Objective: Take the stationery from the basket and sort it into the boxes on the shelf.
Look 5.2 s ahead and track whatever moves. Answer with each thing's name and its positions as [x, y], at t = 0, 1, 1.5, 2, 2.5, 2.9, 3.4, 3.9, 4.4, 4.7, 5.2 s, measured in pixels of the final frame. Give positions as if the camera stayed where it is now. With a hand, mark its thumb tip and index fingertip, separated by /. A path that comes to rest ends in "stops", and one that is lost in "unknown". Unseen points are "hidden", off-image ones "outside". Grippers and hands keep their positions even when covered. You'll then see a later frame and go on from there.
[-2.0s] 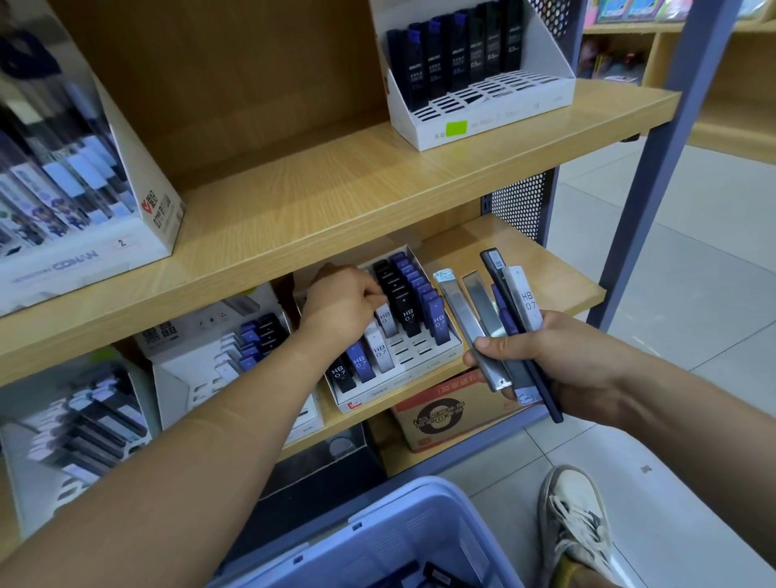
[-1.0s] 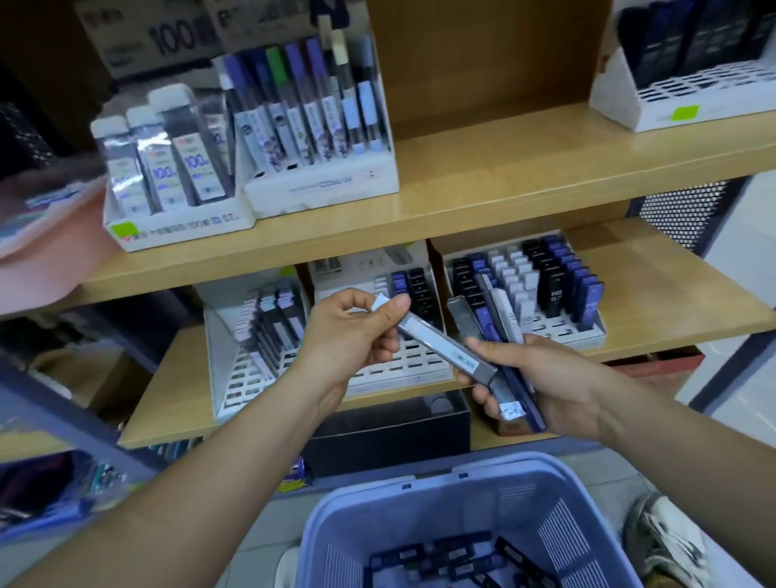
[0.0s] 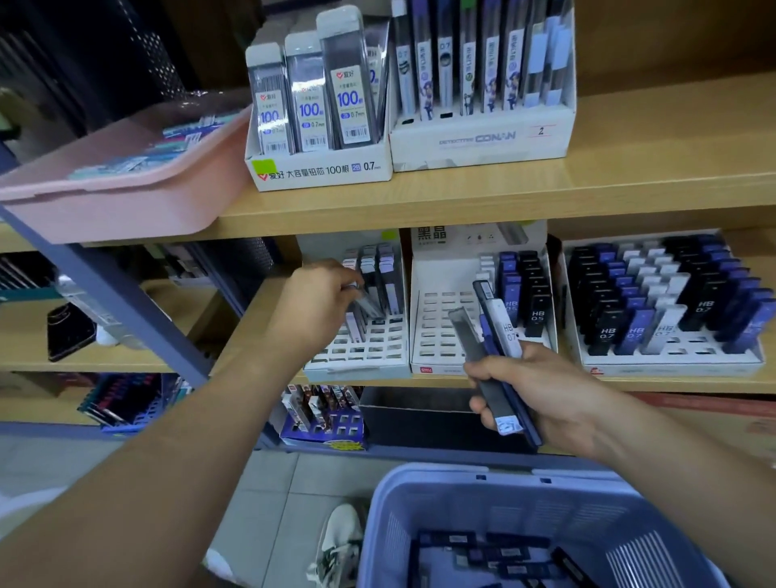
clear lead case with lavender cap: [485, 370] [498, 363] [496, 361] [501, 358] [475, 313] [498, 354] [372, 293] [378, 298] [384, 297] stops
black HB 0.5 lead case: [491, 318] [505, 309] [505, 305] [530, 296] [558, 285] [523, 297] [498, 308] [498, 311] [501, 314] stops
blue HB 0.5 lead case: [493, 343] [508, 339] [507, 333] [519, 337] [549, 326] [521, 333] [494, 335] [496, 341] [498, 342] stops
white HB 0.7 lead case: [504, 330] [520, 321] [520, 320] [537, 317] [573, 304] [543, 316] [512, 319] [513, 327] [517, 329] stops
left hand: [357, 285]/[359, 282] [356, 276]/[363, 276] [363, 280]/[361, 284] [398, 282]/[414, 255] [468, 349]/[464, 350] [491, 327]/[479, 351] [354, 263]/[358, 253] [373, 279]/[379, 265] [373, 276]/[382, 263] [363, 265]/[378, 258] [381, 276]/[379, 277]
right hand: [460, 370]/[466, 365] [473, 359]/[477, 355] [473, 357]/[473, 352] [480, 344]/[473, 347] [511, 316]/[494, 322] [481, 347]/[482, 345] [462, 336]/[461, 339] [462, 342]/[463, 350] [466, 341]/[468, 348] [471, 339]/[467, 350] [471, 339]/[473, 347]

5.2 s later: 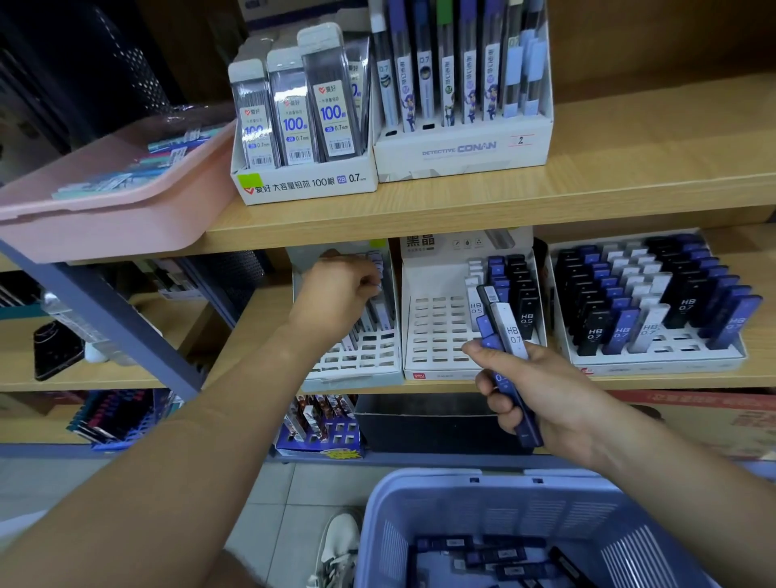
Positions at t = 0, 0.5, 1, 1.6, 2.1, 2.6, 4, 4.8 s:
black HB 0.5 lead case: [493, 318] [473, 320] [452, 310] [482, 325] [471, 324] [475, 350] [533, 322] [547, 327]
blue HB 0.5 lead case: hidden [506, 406] [530, 412] [554, 365] [544, 376] [559, 415] [614, 337] [533, 345]
blue HB 0.5 lead case: [492, 347] [476, 353] [487, 358] [557, 305] [532, 311] [536, 351] [626, 313] [572, 329]
white HB 0.7 lead case: [509, 332] [492, 331] [496, 336] [573, 297] [546, 306] [545, 341] [641, 305] [592, 327]
left hand: [371, 284]/[369, 285] [374, 276]/[381, 268] [425, 280]/[431, 272] [472, 324]/[474, 316] [430, 323]/[463, 289] [454, 331]/[465, 331] [521, 302]/[532, 294] [506, 322]/[505, 315]
right hand: [461, 345]/[464, 353] [455, 367]/[439, 362] [460, 358]/[454, 361] [511, 309]/[517, 310] [486, 337]/[495, 328] [513, 370]/[509, 364] [596, 334]/[575, 330] [554, 340]/[559, 356]

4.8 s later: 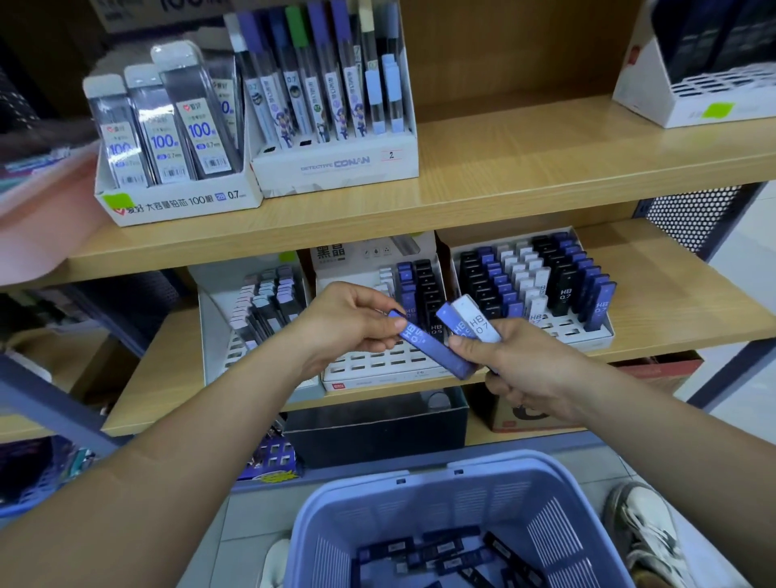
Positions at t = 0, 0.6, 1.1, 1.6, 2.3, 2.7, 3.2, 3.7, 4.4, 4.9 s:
blue HB 0.5 lead case: [430, 344] [398, 322] [408, 320] [409, 317] stops
blue HB 0.5 lead case: [458, 326] [461, 328] [472, 322] [460, 318] [402, 324] [410, 327] stops
white HB 0.7 lead case: [478, 323] [479, 317] [490, 301] [482, 305] [473, 323] [468, 330] [478, 333] [458, 341] [359, 347] [369, 344]
left hand: [405, 326]/[405, 319] [388, 309]/[390, 297] [398, 301]/[400, 293] [429, 290]/[437, 284] [388, 307]/[389, 300] [405, 309]/[410, 295] [404, 309]/[411, 297] [414, 285]/[423, 290] [354, 310]/[366, 307] [359, 313]/[367, 308]
right hand: [447, 337]/[452, 352] [463, 347]/[455, 346] [463, 333]/[452, 330] [449, 331]/[440, 327] [467, 324]/[455, 333] [459, 326]/[444, 333] [462, 332]/[455, 325] [449, 344]/[444, 338] [426, 399]/[406, 343] [406, 392]/[390, 371]

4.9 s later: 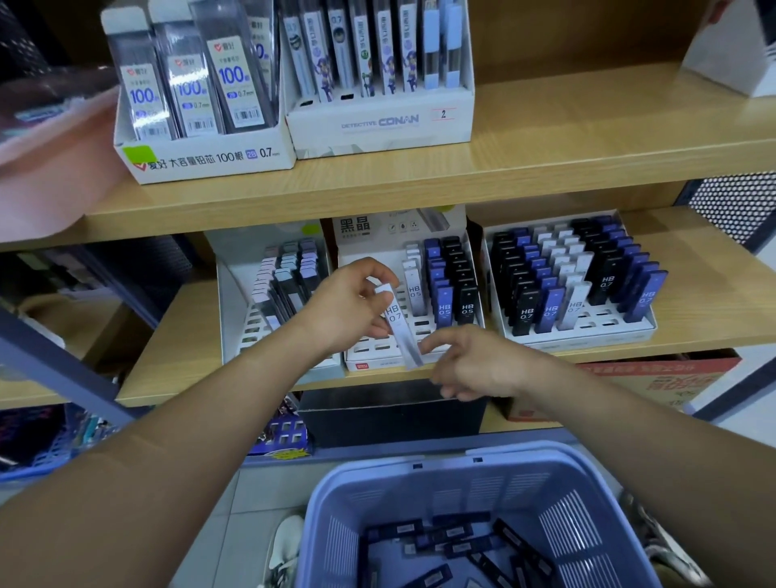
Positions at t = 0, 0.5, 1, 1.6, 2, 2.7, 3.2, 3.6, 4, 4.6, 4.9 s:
white HB 0.7 lead case: [399, 325] [400, 303] [407, 299] [500, 322] [598, 267] [592, 280] stops
left hand: [388, 292]/[396, 287] [386, 282]/[391, 276] [398, 284]/[408, 273] [485, 298]/[496, 286] [594, 234]/[600, 219] [597, 255]/[604, 253] [596, 260]/[595, 264] [585, 268]/[588, 242] [478, 450]/[503, 455] outside/[418, 575] outside
right hand: [434, 377]/[417, 354] [475, 367]/[462, 335] [478, 368]/[464, 345] [516, 368]/[514, 363] [655, 349]/[636, 321] [659, 328]/[645, 301] [661, 332]/[642, 303] [664, 341]/[670, 329] [559, 483]/[566, 500] [489, 585]/[489, 518] outside/[490, 571]

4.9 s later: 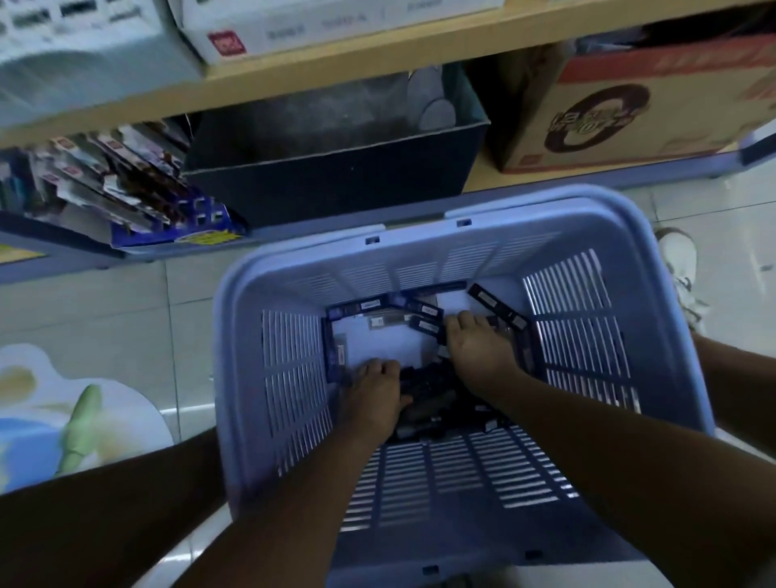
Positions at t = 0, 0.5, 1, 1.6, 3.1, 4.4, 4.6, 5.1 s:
blue lead case: hidden [392, 327] [403, 302] [388, 184] outside outside stops
clear lead case with pale blue cap: hidden hidden hidden [595, 312] outside outside hidden hidden
bunch of dark lead cases: hidden [456, 335] [449, 312] [608, 344] outside outside hidden hidden
left hand: [409, 393]/[395, 368] [405, 347]/[403, 352] [433, 321]/[422, 315] [384, 237]/[411, 207] outside outside outside unknown
right hand: [462, 359]/[461, 331] [451, 340]/[451, 350] [421, 304]/[430, 299] [505, 250]/[530, 272] outside unknown

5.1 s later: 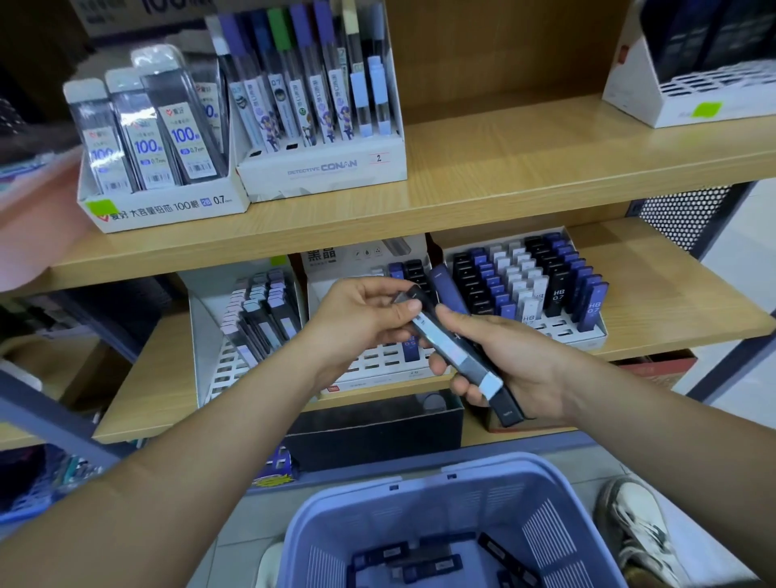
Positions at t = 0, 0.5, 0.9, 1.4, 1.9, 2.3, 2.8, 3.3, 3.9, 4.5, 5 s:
clear lead case with pale blue cap: [451, 348] [439, 358] [429, 369] [411, 381] [254, 367] [243, 349] [256, 345] [256, 338] hidden hidden hidden
black HB 0.5 lead case: hidden hidden [504, 367] [451, 368] [370, 383] [361, 393] [369, 392] [374, 385] [368, 387] [378, 366] [379, 356]
bunch of dark lead cases: [477, 346] [506, 348] [500, 352] [453, 367] [386, 387] [373, 392] [381, 388] [387, 382] [389, 388] [436, 350] [475, 358]
left hand: [418, 307]/[419, 290] [395, 370]/[395, 362] [418, 411]/[423, 384] [404, 355]/[402, 330] [229, 337]/[239, 337] [235, 339]/[241, 324] [255, 333]/[262, 314] [235, 313]/[252, 307] [350, 336]/[355, 338] [371, 379]/[365, 363] [398, 372]/[390, 307]
right hand: [431, 309]/[415, 344] [467, 333]/[473, 340] [465, 345]/[456, 345] [400, 377]/[414, 369] [340, 367]/[344, 375] [331, 373]/[343, 392] [337, 361]/[347, 387] [344, 353]/[344, 379] [332, 371]/[339, 391] [391, 315]/[397, 339] [442, 340]/[438, 341]

